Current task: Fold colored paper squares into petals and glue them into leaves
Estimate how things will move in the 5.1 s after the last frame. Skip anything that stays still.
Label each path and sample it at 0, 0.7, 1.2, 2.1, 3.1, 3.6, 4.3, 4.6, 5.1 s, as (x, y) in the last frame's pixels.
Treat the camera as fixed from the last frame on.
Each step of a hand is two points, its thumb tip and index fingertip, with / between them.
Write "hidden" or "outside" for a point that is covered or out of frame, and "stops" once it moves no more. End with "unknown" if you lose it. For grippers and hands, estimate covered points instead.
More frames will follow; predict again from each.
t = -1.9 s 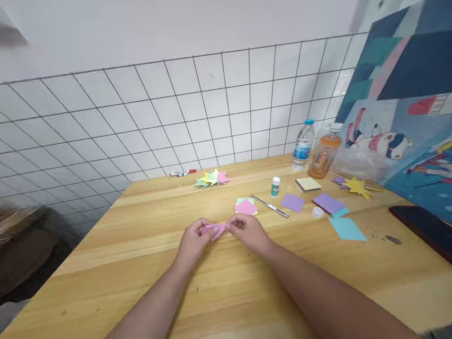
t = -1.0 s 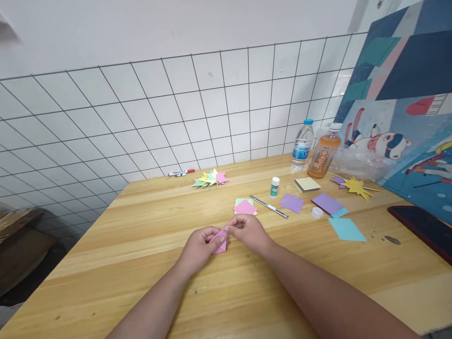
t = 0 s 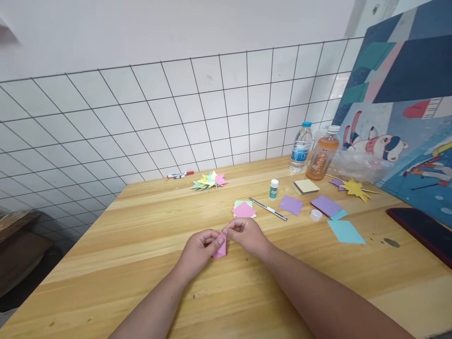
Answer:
folded pink paper petal: (221, 247) (223, 241) (220, 234) (218, 230) stops
right hand: (224, 231)/(223, 233) (228, 224)/(230, 228) (223, 231)/(224, 226) (226, 235)/(221, 234) (225, 230)/(224, 230) (224, 228)/(225, 221) (223, 230)/(227, 233) (223, 230)/(222, 226) (226, 224)/(226, 233)

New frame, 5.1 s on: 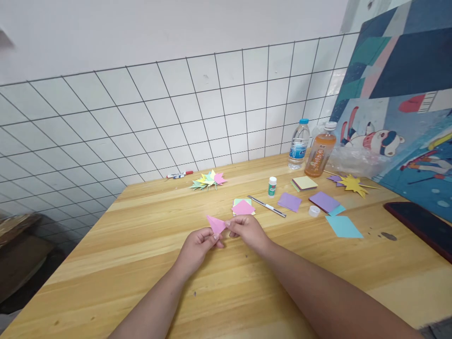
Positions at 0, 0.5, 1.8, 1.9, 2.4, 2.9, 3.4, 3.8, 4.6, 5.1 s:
folded pink paper petal: (217, 226) (217, 229) (218, 235) (218, 235) (218, 233) (219, 231) (223, 226) (221, 227) (216, 228) (224, 230)
left hand: (221, 235)/(223, 239) (217, 228)/(219, 235) (219, 234)/(218, 228) (220, 234)/(218, 229) (215, 235)/(218, 232) (220, 232)/(220, 230) (218, 231)/(222, 236) (223, 235)/(224, 236) (223, 235)/(224, 235) (219, 232)/(217, 240)
right hand: (225, 222)/(226, 230) (223, 230)/(222, 229) (222, 231)/(215, 239) (222, 231)/(215, 239) (225, 226)/(216, 227) (225, 240)/(221, 212) (225, 231)/(223, 217) (223, 233)/(220, 224) (221, 231)/(219, 234) (226, 224)/(228, 228)

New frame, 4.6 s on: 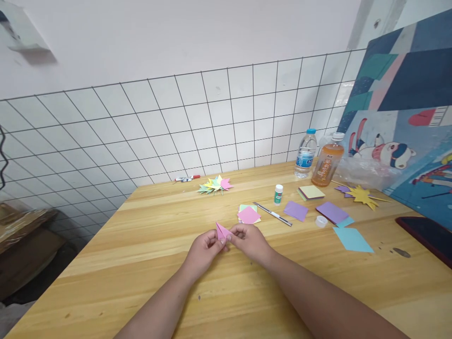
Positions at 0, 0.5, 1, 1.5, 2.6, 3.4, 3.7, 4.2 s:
folded pink paper petal: (222, 233) (229, 235) (227, 229) (227, 241) (228, 244) stops
left hand: (229, 239)/(229, 240) (225, 237)/(223, 245) (227, 238)/(226, 245) (221, 234)/(221, 238) (223, 235)/(225, 240) (226, 236)/(226, 239) (231, 240)/(231, 245) (229, 241)/(231, 245)
right hand: (227, 236)/(225, 238) (232, 229)/(233, 233) (229, 230)/(231, 229) (230, 234)/(228, 235) (230, 233)/(228, 233) (228, 238)/(229, 242) (230, 236)/(229, 238) (231, 237)/(228, 236)

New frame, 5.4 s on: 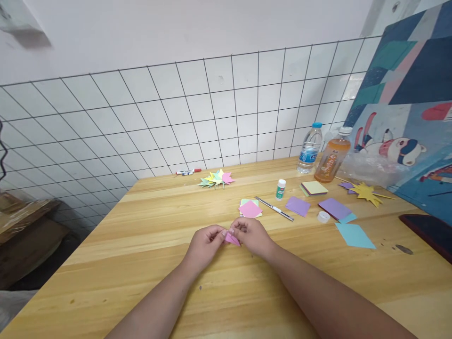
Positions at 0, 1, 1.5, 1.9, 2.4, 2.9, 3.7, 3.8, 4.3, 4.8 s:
folded pink paper petal: (232, 238) (226, 225) (225, 223) (226, 223) (228, 224) (227, 229) (232, 233) stops
right hand: (230, 230)/(231, 234) (236, 225)/(233, 211) (231, 236)/(223, 234) (227, 230)/(230, 229) (229, 229)/(233, 211) (231, 231)/(229, 217) (231, 230)/(232, 233) (232, 231)/(231, 233) (235, 234)/(232, 233) (236, 237)/(228, 229)

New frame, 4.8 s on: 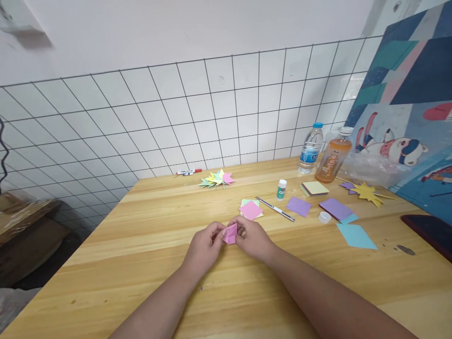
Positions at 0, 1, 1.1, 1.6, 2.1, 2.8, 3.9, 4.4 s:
folded pink paper petal: (230, 234) (222, 224) stops
left hand: (226, 231)/(229, 235) (226, 228)/(226, 229) (226, 228)/(226, 230) (228, 230)/(228, 233) (229, 229)/(227, 230) (228, 229)/(226, 230) (227, 228)/(225, 225) (228, 229)/(226, 223)
right hand: (237, 237)/(229, 230) (230, 232)/(227, 233) (230, 233)/(226, 232) (231, 235)/(224, 231) (231, 236)/(221, 236) (233, 231)/(226, 221) (230, 233)/(223, 230) (231, 231)/(235, 232)

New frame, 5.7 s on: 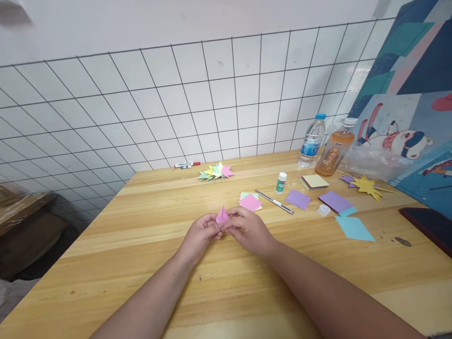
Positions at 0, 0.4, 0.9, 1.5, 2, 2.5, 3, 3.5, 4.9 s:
left hand: (224, 224)/(224, 220) (224, 223)/(222, 217) (227, 223)/(224, 223) (231, 224)/(230, 220) (235, 230)/(234, 223) (236, 230)/(235, 225) (233, 227)/(232, 228) stops
right hand: (230, 228)/(222, 230) (230, 226)/(223, 224) (233, 223)/(227, 223) (231, 222)/(228, 217) (231, 224)/(232, 221) (230, 224)/(232, 225) (230, 225)/(227, 225) (229, 224)/(229, 221) (230, 224)/(229, 212)

